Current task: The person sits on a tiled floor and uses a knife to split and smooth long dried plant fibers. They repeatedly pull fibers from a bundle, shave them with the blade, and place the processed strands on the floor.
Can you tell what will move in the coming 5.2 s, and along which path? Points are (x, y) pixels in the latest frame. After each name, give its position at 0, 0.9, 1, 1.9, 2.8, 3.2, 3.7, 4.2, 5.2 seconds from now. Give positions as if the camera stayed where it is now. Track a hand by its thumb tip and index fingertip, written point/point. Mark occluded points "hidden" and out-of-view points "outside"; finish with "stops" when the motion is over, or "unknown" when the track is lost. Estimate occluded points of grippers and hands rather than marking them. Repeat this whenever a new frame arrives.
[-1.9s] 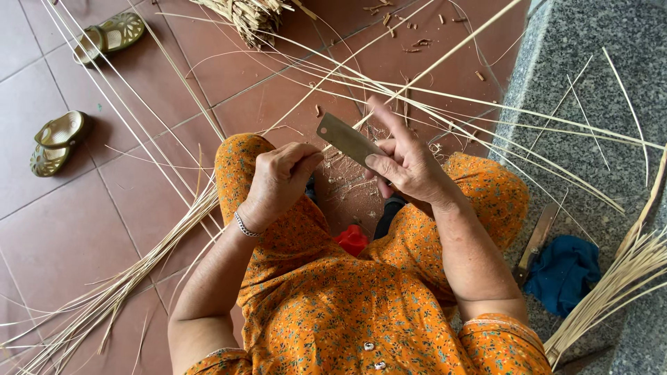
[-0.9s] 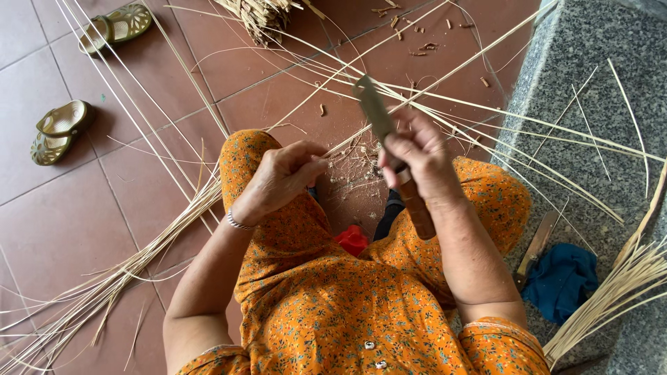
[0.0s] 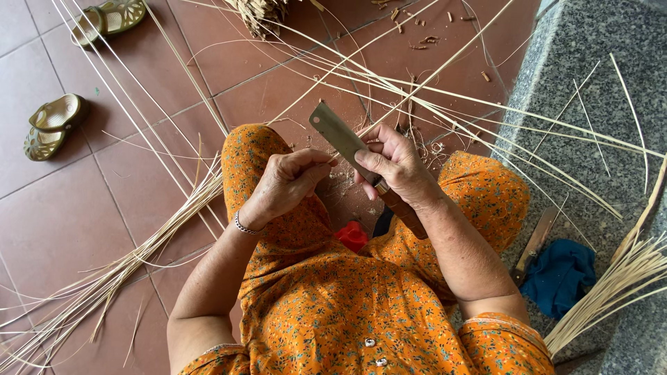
knife with brown wooden handle: (370, 172) (389, 152) (391, 149) (391, 147) (416, 137) (379, 161) (399, 139) (423, 134) (407, 140)
long pale plant fiber strand: (422, 83) (414, 93) (420, 90) (429, 81) (436, 94) (381, 123) (358, 155) (326, 184) (316, 175)
left hand: (328, 168)/(333, 161) (318, 180)/(325, 177) (316, 182)/(323, 181) (327, 169)/(330, 158) (311, 186)/(308, 183) (343, 173)/(341, 167) (331, 184)/(328, 183) (310, 199)/(309, 197) (304, 189)/(308, 184)
right hand: (360, 153)/(357, 148) (381, 131)/(380, 131) (385, 129)/(384, 128) (384, 124)/(384, 119) (418, 111)/(416, 111) (369, 146)/(371, 144) (398, 126)/(401, 126) (420, 111)/(420, 112) (406, 111)/(390, 98)

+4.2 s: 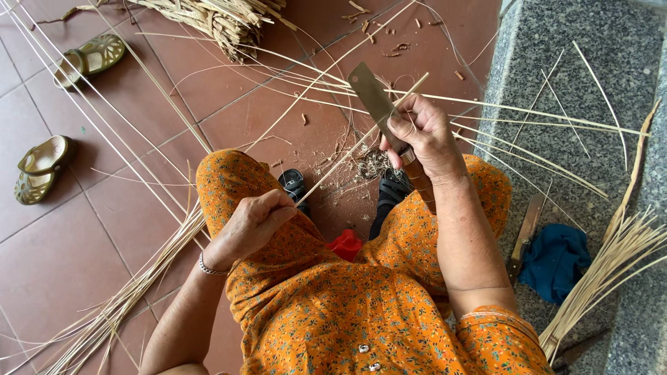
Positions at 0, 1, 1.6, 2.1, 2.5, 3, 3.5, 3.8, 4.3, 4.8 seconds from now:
knife with brown wooden handle: (396, 138) (381, 145) (517, 103) (330, 192) (418, 108) (325, 203) (366, 136) (321, 208) (344, 164) (327, 206)
long pale plant fiber strand: (307, 195) (298, 187) (372, 138) (337, 102) (362, 96) (345, 99) (336, 113) (333, 114) (331, 116) (314, 157)
left hand: (294, 211)/(293, 210) (288, 202)/(292, 197) (220, 239)/(222, 238) (280, 186)/(281, 177) (236, 227)/(244, 220) (287, 191)/(291, 185) (260, 221)/(269, 217) (285, 204)/(294, 195) (276, 212)/(284, 209) (281, 202)/(278, 197)
right hand: (390, 117)/(391, 117) (377, 117)/(361, 106) (532, 39)/(506, 21) (315, 180)/(294, 157) (417, 75)/(404, 55) (306, 191)/(290, 178) (358, 115)/(342, 94) (305, 198)/(290, 185) (332, 145)/(318, 133) (305, 190)/(295, 184)

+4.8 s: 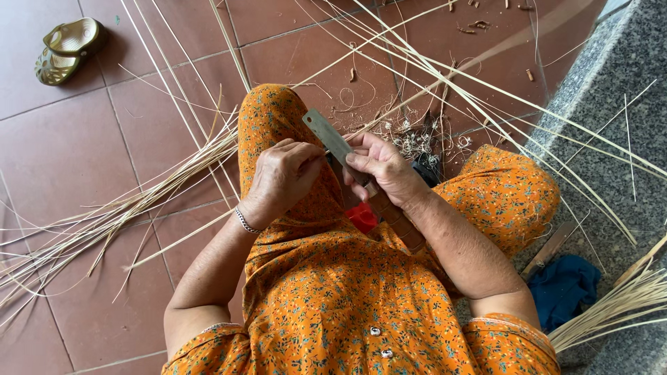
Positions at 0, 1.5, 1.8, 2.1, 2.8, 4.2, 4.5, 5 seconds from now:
knife with brown wooden handle: (365, 179) (372, 169) (387, 156) (358, 176) (368, 178) (394, 156) (391, 158) (384, 162)
long pale plant fiber strand: (370, 125) (373, 118) (376, 119) (372, 123) (377, 120) (402, 113) (396, 118) (392, 120)
left hand: (321, 161)/(320, 154) (312, 170)/(315, 171) (315, 167)/(314, 163) (326, 167)/(326, 161) (313, 172)/(315, 171) (354, 151)/(349, 142) (343, 132)/(341, 135) (339, 139)/(339, 118)
right hand: (349, 156)/(339, 147) (360, 146)/(356, 139) (383, 137)/(372, 111) (349, 162)/(339, 153) (356, 155)/(348, 147) (388, 134)/(381, 119) (384, 138)/(377, 125) (376, 143)/(367, 131)

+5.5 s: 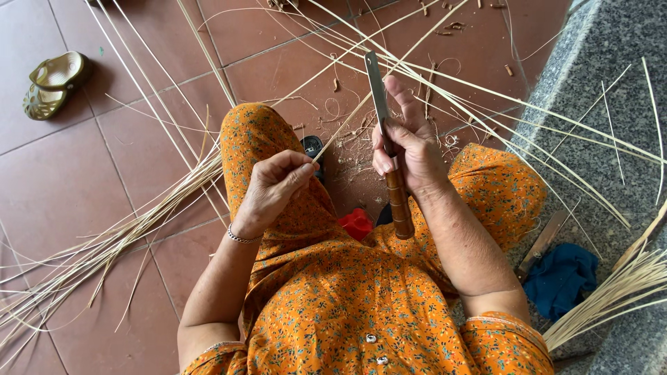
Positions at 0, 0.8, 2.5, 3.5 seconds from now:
knife with brown wooden handle: (390, 146) (412, 131) (470, 125) (469, 154)
long pale plant fiber strand: (349, 117) (301, 150) (120, 264) hidden
left hand: (310, 169)/(316, 167) (246, 193)/(246, 186) (119, 271)/(116, 260) (271, 150)/(272, 126)
right hand: (390, 122)/(389, 81) (424, 95)/(404, 69) (472, 91)/(459, 85) (476, 124)/(466, 114)

